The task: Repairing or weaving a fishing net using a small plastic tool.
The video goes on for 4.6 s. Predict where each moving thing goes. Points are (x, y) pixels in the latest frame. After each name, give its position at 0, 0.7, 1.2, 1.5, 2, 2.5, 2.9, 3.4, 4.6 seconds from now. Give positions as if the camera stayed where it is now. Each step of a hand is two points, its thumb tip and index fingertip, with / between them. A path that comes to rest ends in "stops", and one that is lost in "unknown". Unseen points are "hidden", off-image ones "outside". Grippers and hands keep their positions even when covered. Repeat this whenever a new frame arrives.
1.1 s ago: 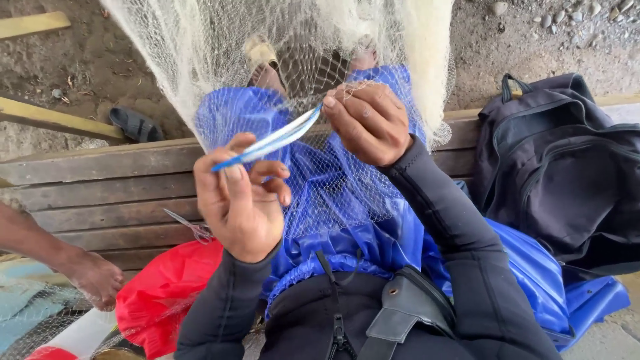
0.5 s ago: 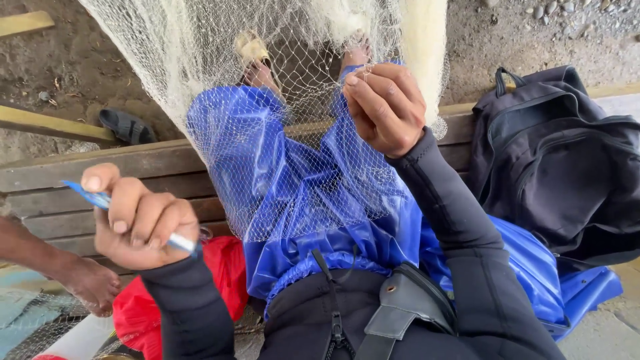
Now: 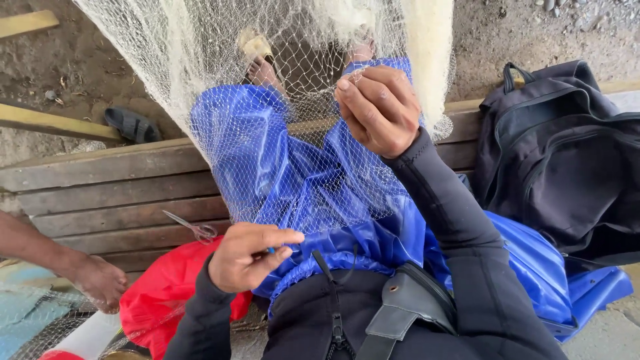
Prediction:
blue plastic netting needle: (268, 251) (176, 241) (336, 136) (304, 106) (221, 240) (128, 219) (287, 84) (344, 91) (339, 245)
white mesh fishing net: (292, 80) (307, 87) (303, 84) (306, 64) (304, 90) (299, 101) (314, 109) (312, 95) (293, 86)
left hand: (286, 249)/(296, 235) (215, 256)/(225, 188) (345, 137)/(359, 110) (339, 101)/(335, 108) (270, 248)/(271, 246) (186, 217)/(214, 164) (320, 67)/(335, 20) (370, 72)/(350, 89) (356, 237)/(360, 213)
right hand: (339, 95)/(341, 85) (359, 123)/(358, 119) (372, 125)/(363, 119) (367, 121)/(358, 118) (382, 114)/(372, 112) (371, 120)/(365, 119) (382, 111)/(377, 110) (389, 116)/(382, 111) (380, 86)/(375, 86)

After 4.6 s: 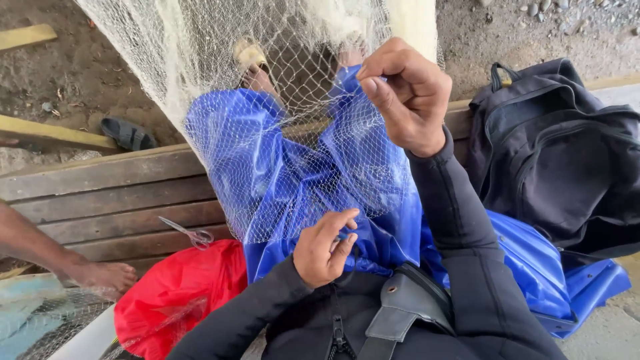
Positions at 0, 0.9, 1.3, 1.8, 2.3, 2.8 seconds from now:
blue plastic netting needle: (335, 243) (204, 255) (140, 121) (51, 118) (199, 114) (272, 106)
white mesh fishing net: (285, 82) (293, 89) (299, 91) (311, 83) stops
left hand: (352, 235)/(355, 211) (248, 225)/(257, 199) (165, 146)/(187, 118) (136, 115)/(167, 80) (244, 112)/(246, 95) (306, 99)/(310, 99)
right hand: (368, 80)/(364, 81) (367, 95)/(375, 93) (366, 103)/(372, 102) (376, 101)/(384, 102) (374, 115)/(381, 112) (369, 121)/(376, 117)

